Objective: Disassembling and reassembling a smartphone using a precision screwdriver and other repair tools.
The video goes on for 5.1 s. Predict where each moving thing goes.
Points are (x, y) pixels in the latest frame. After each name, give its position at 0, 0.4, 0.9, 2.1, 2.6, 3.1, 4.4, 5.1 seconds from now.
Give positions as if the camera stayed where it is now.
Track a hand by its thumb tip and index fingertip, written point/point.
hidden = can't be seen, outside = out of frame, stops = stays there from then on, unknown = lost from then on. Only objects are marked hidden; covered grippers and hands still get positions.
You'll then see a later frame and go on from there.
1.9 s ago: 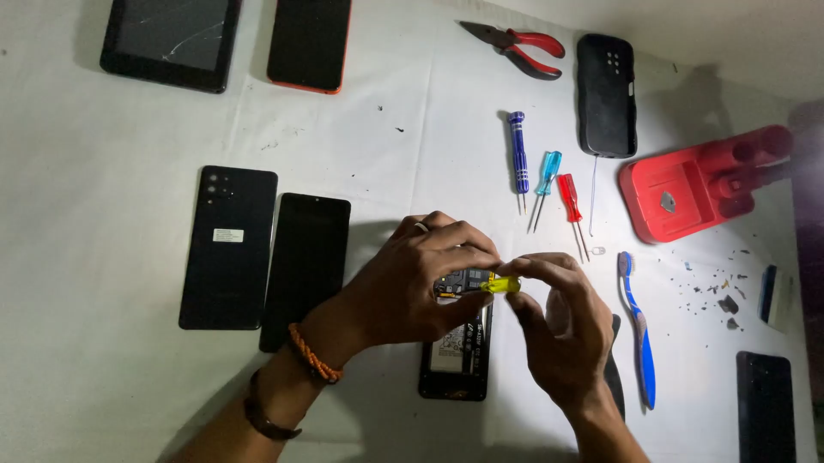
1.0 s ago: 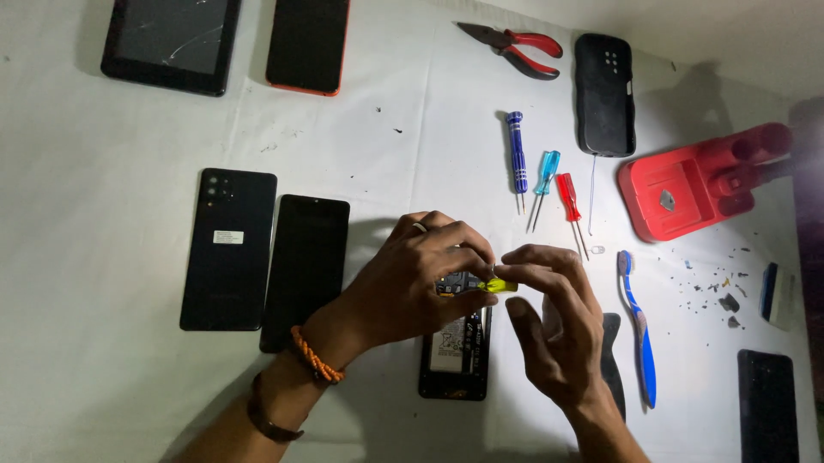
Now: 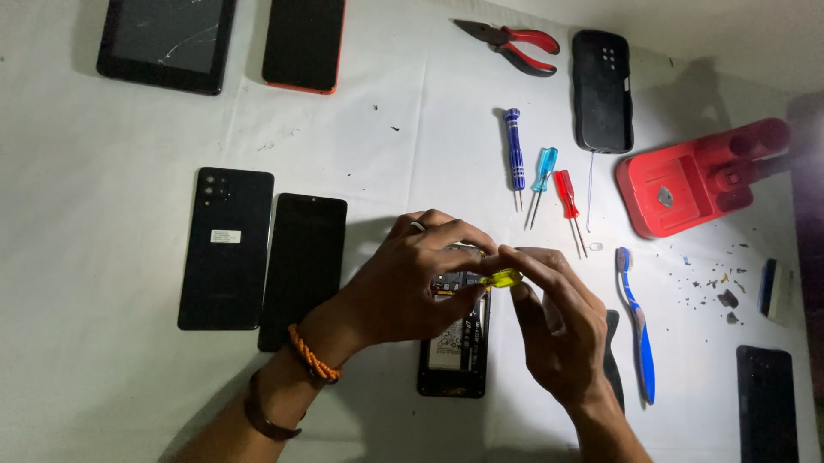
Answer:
yellow-handled precision screwdriver: (500, 279) (502, 278) (496, 285) (492, 261) (489, 259) (551, 316) (520, 390) (515, 393)
left hand: (482, 290)/(499, 270) (495, 293)/(495, 274) (505, 308)/(488, 273) (442, 237)/(449, 233) (444, 238)/(449, 234) (444, 248)/(454, 243) (434, 243)/(443, 236) (449, 265)/(458, 256)
right hand: (516, 285)/(502, 249) (512, 294)/(515, 243) (490, 291)/(503, 263) (492, 265)/(502, 245) (489, 262)/(498, 242) (549, 328)/(579, 297) (510, 402)/(538, 382) (512, 406)/(523, 383)

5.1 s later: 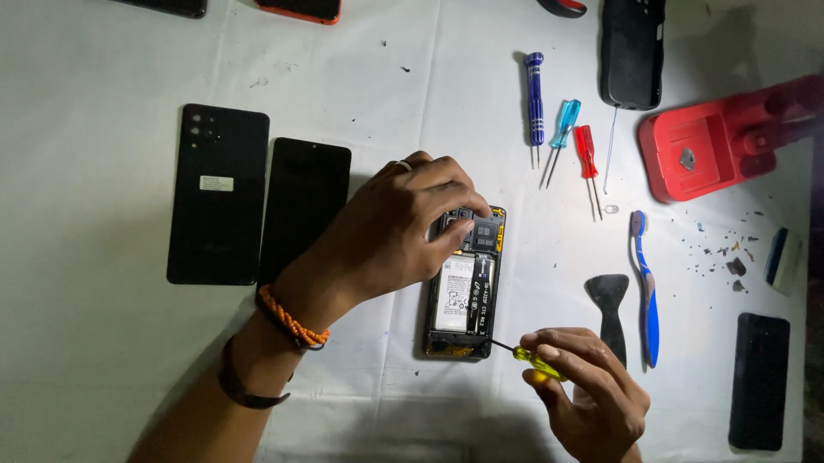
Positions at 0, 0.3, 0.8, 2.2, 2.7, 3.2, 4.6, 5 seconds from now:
left hand: (470, 225)/(480, 215) (466, 220)/(477, 210) (467, 220)/(475, 210) (474, 222)/(482, 212) (503, 317)/(525, 315) (526, 365)/(518, 348) (530, 374)/(526, 336) (536, 370)/(521, 343)
right hand: (529, 371)/(542, 349) (548, 355)/(552, 339) (533, 354)/(548, 356) (548, 359)/(547, 354) (543, 358)/(531, 362) (556, 389)/(532, 361) (558, 386)/(542, 356) (555, 396)/(537, 352)

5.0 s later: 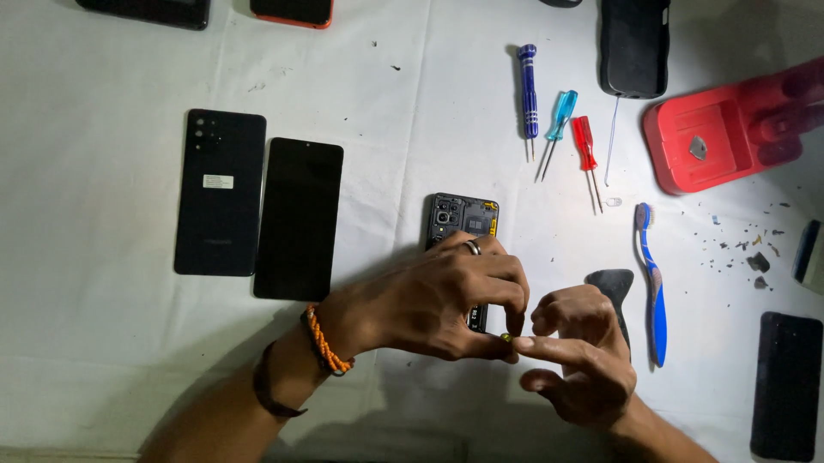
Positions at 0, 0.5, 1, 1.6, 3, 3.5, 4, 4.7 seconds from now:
yellow-handled precision screwdriver: (509, 338) (523, 345) (510, 338) (521, 345) (514, 352) (510, 358) (510, 355) (506, 362)
left hand: (515, 359)/(502, 332) (506, 351)/(527, 333) (519, 361)/(503, 336) (516, 354)/(503, 333) (487, 303)/(499, 291) (485, 303)/(499, 287) stops
right hand: (530, 384)/(515, 340) (540, 359)/(537, 337) (544, 366)/(519, 347) (535, 346)/(524, 333) (517, 361)/(517, 360) (521, 359)/(512, 362) (524, 359)/(516, 363) (523, 372)/(512, 378)

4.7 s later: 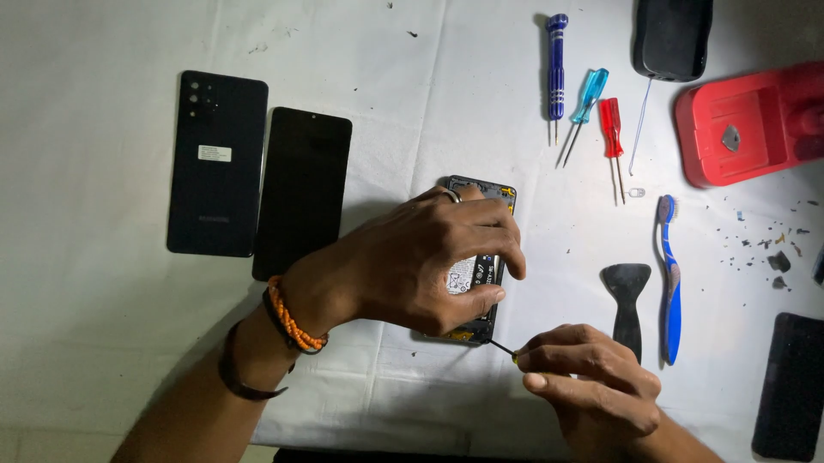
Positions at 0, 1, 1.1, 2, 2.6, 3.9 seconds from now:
left hand: (498, 294)/(513, 281) (502, 349)/(538, 350) (517, 361)/(504, 360) (510, 366)/(518, 365) (520, 371)/(515, 343) (519, 379)/(524, 357)
right hand: (537, 371)/(526, 377) (576, 388)/(524, 375) (585, 392)/(526, 375) (547, 375)/(538, 366) (530, 399)/(535, 357) (529, 382)/(539, 368)

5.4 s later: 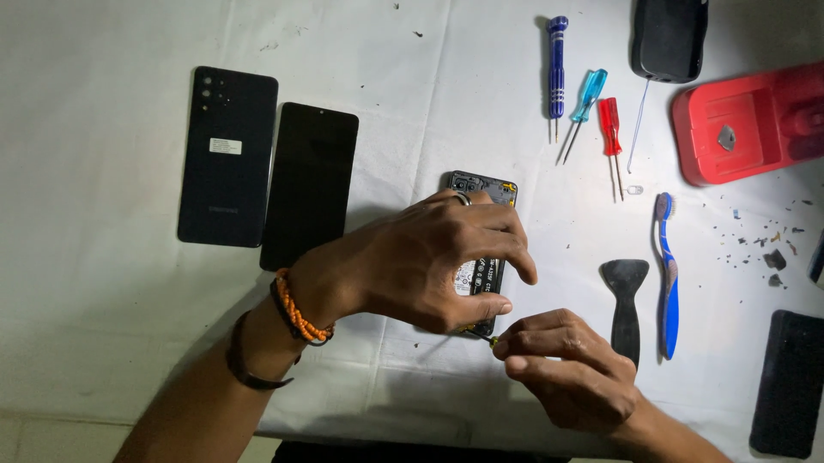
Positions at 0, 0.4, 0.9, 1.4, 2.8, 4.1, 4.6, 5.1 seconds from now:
yellow-handled precision screwdriver: (496, 342) (484, 340) (483, 345) (487, 340) (510, 355) (502, 339) (482, 344) (478, 342)
left hand: (505, 306)/(525, 286) (506, 304)/(524, 282) (506, 303)/(522, 281) (472, 327)/(514, 330) (499, 373)/(486, 345) (491, 364)/(522, 321) (470, 323)/(495, 297) (470, 322)/(494, 296)
right hand: (523, 365)/(508, 362) (530, 361)/(501, 359) (531, 370)/(496, 370) (536, 353)/(506, 348) (509, 383)/(526, 351) (521, 354)/(520, 354) (499, 360)/(494, 362) (501, 356)/(488, 358)

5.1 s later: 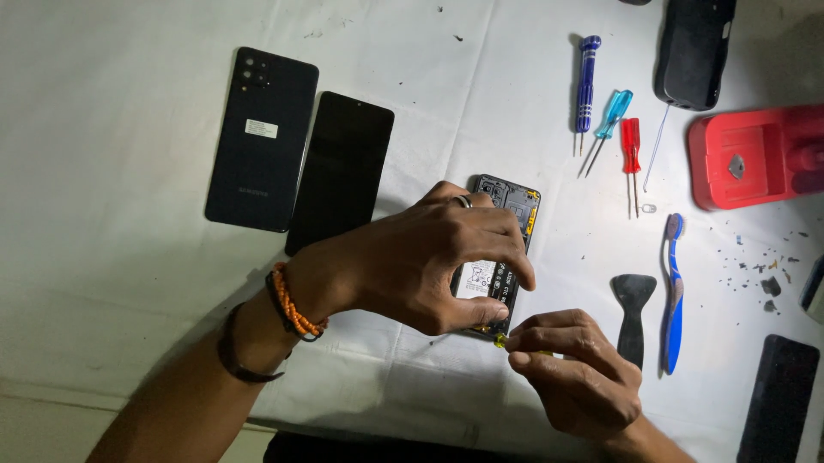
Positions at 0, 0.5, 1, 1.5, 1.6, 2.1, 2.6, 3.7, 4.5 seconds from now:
yellow-handled precision screwdriver: (503, 341) (504, 342) (526, 354) (512, 347) (512, 346) (492, 345) (501, 344) (503, 343) (513, 350)
left hand: (499, 320)/(525, 297) (499, 318)/(527, 295) (502, 315)/(517, 294) (501, 315)/(519, 295) (504, 314)/(517, 294) (496, 312)/(514, 298) (492, 340)/(518, 352) (498, 361)/(496, 352) (499, 352)/(500, 345)
right hand: (526, 356)/(513, 358) (500, 350)/(509, 346) (528, 353)/(504, 349) (507, 355)/(532, 338) (503, 359)/(531, 343) (555, 376)/(510, 370) (564, 382)/(507, 370) (541, 367)/(525, 359) (546, 366)/(529, 354)

